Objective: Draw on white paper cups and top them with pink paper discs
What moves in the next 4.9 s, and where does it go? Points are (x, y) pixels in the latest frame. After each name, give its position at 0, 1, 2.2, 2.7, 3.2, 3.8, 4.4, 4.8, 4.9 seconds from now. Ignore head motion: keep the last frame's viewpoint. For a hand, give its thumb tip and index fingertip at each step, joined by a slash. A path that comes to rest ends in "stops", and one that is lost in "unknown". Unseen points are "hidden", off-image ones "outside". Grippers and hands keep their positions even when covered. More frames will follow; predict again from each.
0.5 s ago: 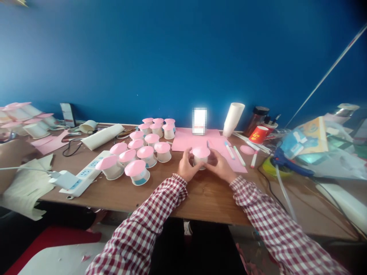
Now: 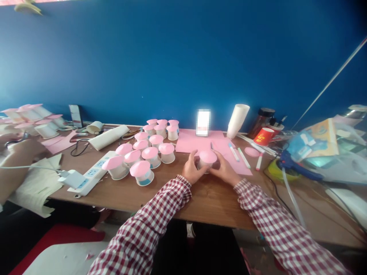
white paper cup with pink disc top: (207, 160) (179, 136) (171, 139) stops
white paper cup with pink disc top: (167, 153) (167, 153) (167, 153) (166, 152) (186, 145) (205, 153) (204, 154) (205, 158) (207, 157)
left hand: (208, 167)/(197, 150) (205, 168)/(199, 154) (203, 171)/(197, 151) (203, 169)/(195, 150) (199, 163)/(192, 147) (202, 163)/(194, 148) (204, 165)/(198, 153) (207, 168)/(197, 156) (204, 164)/(196, 154)
right hand: (206, 167)/(210, 150) (177, 141)/(181, 131) (175, 152)/(177, 139) (166, 159)/(168, 145) (187, 154)/(189, 143) (203, 158)/(211, 150) (210, 156)/(210, 154) (211, 158)/(211, 153) (213, 157)/(213, 152)

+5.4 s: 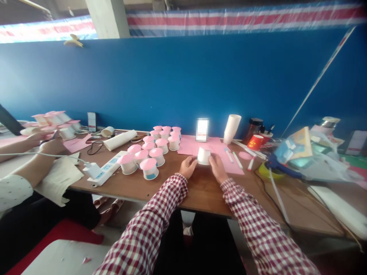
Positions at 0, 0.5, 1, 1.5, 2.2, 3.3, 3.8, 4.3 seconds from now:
white paper cup with pink disc top: (204, 156) (203, 156) (203, 156) (182, 152) (169, 152) stops
left hand: (198, 160)/(198, 157) (199, 161)/(197, 157) (199, 167)/(192, 156) (187, 173)/(187, 167) (193, 168)/(194, 160) (201, 163)/(201, 153) stops
right hand: (209, 155)/(208, 154) (209, 156)/(208, 153) (205, 157)/(206, 153) (180, 156)/(185, 150) (171, 159)/(173, 149) (236, 158)/(238, 156) (242, 159)/(239, 159) (241, 158)/(239, 153)

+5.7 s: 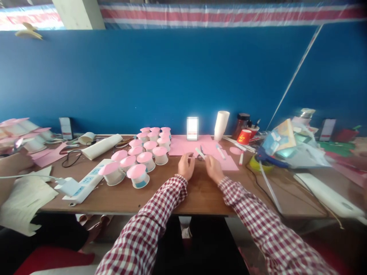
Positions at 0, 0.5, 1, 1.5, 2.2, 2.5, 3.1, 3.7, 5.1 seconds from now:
white marker with green tip: (202, 155) (195, 161) (195, 162) (195, 163) (193, 163) (194, 165) (194, 165) (190, 167) (195, 162)
green and white marker cap: (197, 150) (190, 156) (190, 156) (190, 157) (188, 158) (190, 161) (191, 162) (182, 160) (180, 163)
left hand: (193, 157)/(194, 154) (192, 155)/(194, 154) (191, 155)/(193, 153) (189, 155)/(191, 155) (188, 154)/(190, 155) (190, 154)/(192, 155) (190, 154)/(193, 159) (178, 152)/(184, 154) (171, 154)/(185, 157)
right hand: (206, 156)/(203, 161) (200, 158)/(197, 167) (197, 160)/(199, 170) (196, 162)/(194, 169) (195, 163)/(195, 167) (194, 165)/(195, 166) (193, 165)/(193, 163) (192, 167)/(192, 162) (197, 163)/(198, 154)

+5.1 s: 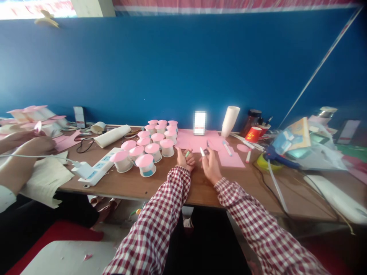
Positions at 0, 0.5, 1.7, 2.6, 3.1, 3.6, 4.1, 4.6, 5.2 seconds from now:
white marker with green tip: (204, 154) (206, 150) (206, 158) (220, 151) (240, 151) (234, 152) (243, 152) stops
green and white marker cap: (188, 154) (190, 153) hidden hidden (196, 161) hidden hidden hidden hidden
left hand: (179, 146)/(191, 150) (185, 148)/(191, 146) (189, 145)/(194, 149) (199, 151)/(195, 151) (199, 156)/(201, 153) (225, 171)/(226, 166) stops
right hand: (204, 156)/(205, 148) (206, 153)/(203, 151) (202, 158)/(200, 154) (222, 147)/(214, 148) (234, 149)/(236, 154) (228, 153)/(229, 156) (236, 153)/(235, 153) (233, 155)/(233, 157) (234, 154)/(234, 157)

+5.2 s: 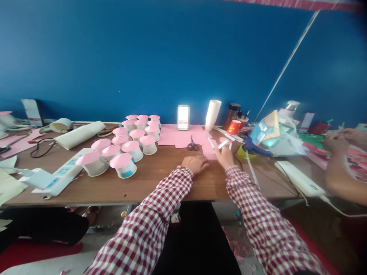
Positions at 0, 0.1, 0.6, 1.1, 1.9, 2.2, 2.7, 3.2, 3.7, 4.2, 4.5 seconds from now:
white marker with green tip: (222, 145) (223, 145) (231, 144) (226, 146) (228, 144) (225, 144) (224, 145) (230, 143) (229, 144) (227, 144) (226, 145)
left hand: (208, 164)/(207, 161) (208, 164)/(207, 161) (208, 164)/(207, 161) (208, 164)/(207, 161) (208, 164)/(204, 162) (208, 165)/(206, 164) (208, 164)/(205, 163) (208, 164)/(205, 164) (185, 156)/(190, 147) (191, 154)/(192, 150) (193, 154)/(194, 148)
right hand: (216, 147)/(217, 150) (217, 147)/(218, 150) (226, 143)/(223, 143) (220, 145)/(219, 146) (224, 143)/(221, 148) (219, 146)/(218, 147) (219, 149)/(218, 149) (224, 143)/(222, 144) (227, 139)/(227, 144) (221, 142)/(222, 143) (221, 144)/(221, 143)

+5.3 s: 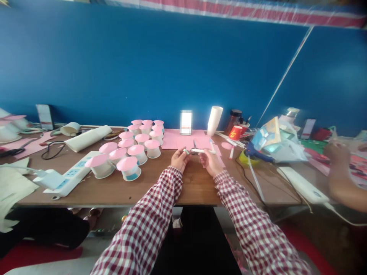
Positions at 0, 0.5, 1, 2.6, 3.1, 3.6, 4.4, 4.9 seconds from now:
white marker with green tip: (202, 151) (200, 152) (199, 153) (189, 154) (189, 155) (188, 154) (206, 142) (220, 139)
green and white marker cap: (186, 152) (184, 151) (186, 151) (180, 150) (180, 148) (179, 148) (202, 134) (217, 135)
left hand: (187, 150)/(185, 147) (184, 150)/(182, 148) (186, 150)/(185, 148) (179, 146)/(182, 147) (183, 146)/(185, 148) unknown
right hand: (203, 149)/(203, 150) (201, 151)/(200, 150) (197, 155)/(196, 151) (193, 158)/(190, 158) (194, 156)/(190, 158) (191, 158)/(190, 160) (210, 148)/(205, 150) (222, 141)/(223, 144)

